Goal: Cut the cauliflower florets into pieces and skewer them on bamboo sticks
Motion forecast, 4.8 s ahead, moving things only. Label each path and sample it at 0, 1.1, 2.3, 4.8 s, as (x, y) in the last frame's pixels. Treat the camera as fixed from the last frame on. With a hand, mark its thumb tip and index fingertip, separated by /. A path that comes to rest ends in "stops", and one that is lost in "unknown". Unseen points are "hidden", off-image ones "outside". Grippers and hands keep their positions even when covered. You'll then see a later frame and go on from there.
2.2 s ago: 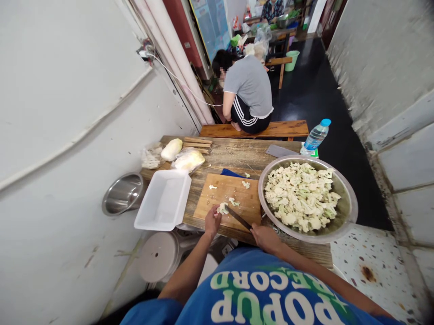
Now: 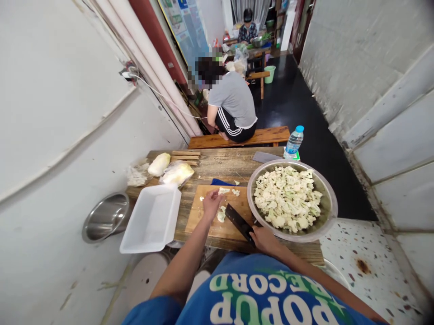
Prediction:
right hand: (251, 233)/(253, 234) (250, 230)/(252, 231) (247, 232)/(249, 234) (242, 229)/(244, 233)

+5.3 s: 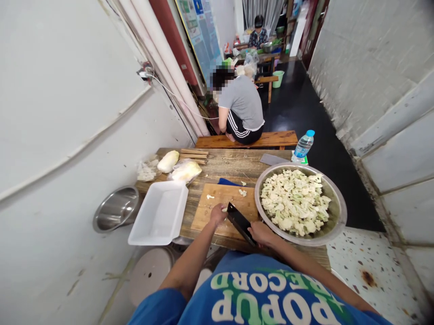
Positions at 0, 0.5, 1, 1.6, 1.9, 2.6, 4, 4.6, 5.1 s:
dark steel cleaver: (241, 223) (248, 216) (271, 215) (337, 224) (349, 231) (355, 232) (358, 233) (354, 231) (341, 227)
long-stemmed cauliflower floret: hidden hidden hidden hidden hidden hidden hidden (298, 183) (279, 190)
left hand: (225, 213)/(226, 208) (217, 213)/(221, 205) (226, 212)/(233, 203) (282, 206)/(294, 200) (299, 194)/(299, 182) (305, 214)/(305, 213) unknown
right hand: (248, 228)/(250, 234) (258, 226)/(259, 228) (280, 229)/(280, 235) (339, 238)/(337, 247) (353, 246)/(348, 253) (359, 244)/(354, 253) (363, 246)/(357, 254) (358, 246)/(352, 253) (345, 241)/(344, 250)

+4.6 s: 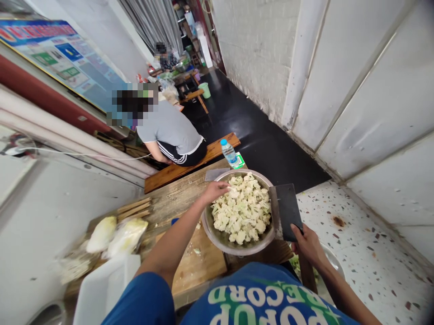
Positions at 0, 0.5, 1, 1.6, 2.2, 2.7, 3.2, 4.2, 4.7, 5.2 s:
dark steel cleaver: (286, 212) (272, 218) (215, 240) (201, 255) (193, 255) (195, 254) (196, 253) (200, 251) (202, 250) (201, 255)
long-stemmed cauliflower floret: (233, 191) (217, 210) (162, 254) (179, 261) (178, 260) (179, 262) (180, 252) (184, 256) (178, 259) (178, 259)
left hand: (231, 191)/(231, 188) (214, 202)/(214, 205) (173, 255)/(177, 252) (183, 261)/(180, 257) (182, 259)/(183, 258) (181, 263)/(177, 257) (183, 254)/(183, 252) (186, 258)/(187, 259) (174, 252)/(176, 250) (179, 263)/(178, 259)
right hand: (291, 225)/(292, 233) (278, 231)/(282, 238) (222, 251)/(229, 252) (211, 262)/(217, 259) (203, 261)/(208, 261) unknown

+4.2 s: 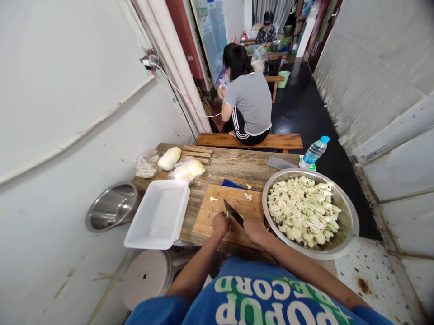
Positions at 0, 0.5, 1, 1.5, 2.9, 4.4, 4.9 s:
long-stemmed cauliflower floret: (227, 215) (228, 214) (228, 214) (229, 213) (229, 216) (228, 220) (217, 219)
left hand: (227, 217)/(226, 218) (226, 207)/(225, 206) (222, 217)/(221, 213) (223, 217)/(227, 209) (229, 218)/(228, 214) (227, 219)/(228, 218) (217, 212)/(217, 214)

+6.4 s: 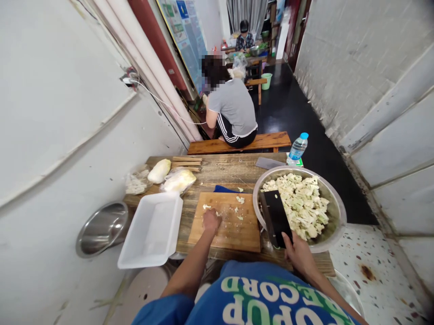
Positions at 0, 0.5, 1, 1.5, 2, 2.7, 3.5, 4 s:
dark steel cleaver: (275, 218) (333, 221) (349, 232) (350, 231) (350, 230) (349, 234) (353, 239) (353, 237)
left hand: (219, 217)/(217, 215) (271, 184)/(269, 185) (295, 216)/(294, 196) (281, 199)/(283, 194) (290, 204)/(287, 204) (289, 217)/(287, 214) (287, 189)/(286, 189) (295, 218)/(293, 215)
right hand: (282, 233)/(283, 239) (332, 237)/(331, 245) (352, 250)/(347, 256) (354, 249)/(348, 254) (353, 247)/(348, 254) (354, 253)/(347, 256) (356, 256)/(352, 263) (357, 255)/(353, 263)

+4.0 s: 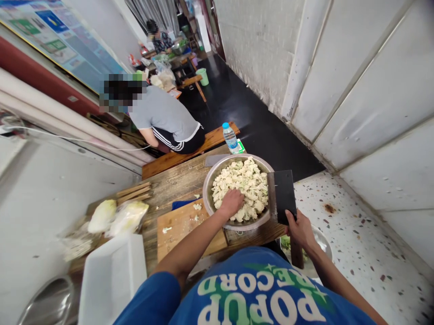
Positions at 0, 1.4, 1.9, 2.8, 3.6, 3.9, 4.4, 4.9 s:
dark steel cleaver: (282, 197) (282, 198) (282, 198) (286, 197) (284, 197) (284, 197) (261, 197) (195, 238)
large cauliflower floret: hidden hidden hidden hidden hidden (231, 182) (202, 199) (178, 243)
left hand: (244, 201)/(243, 199) (251, 214)/(247, 204) (251, 214)/(250, 205) (247, 214)/(248, 208) (229, 177)/(225, 179) (236, 188)/(229, 183) (199, 201)/(201, 200) (175, 243)/(174, 240)
right hand: (287, 211)/(287, 218) (286, 212)/(286, 218) (287, 212)/(287, 218) (290, 212)/(289, 218) (288, 212)/(288, 217) (287, 211)/(288, 217) (265, 212)/(267, 217) (209, 243)/(213, 242)

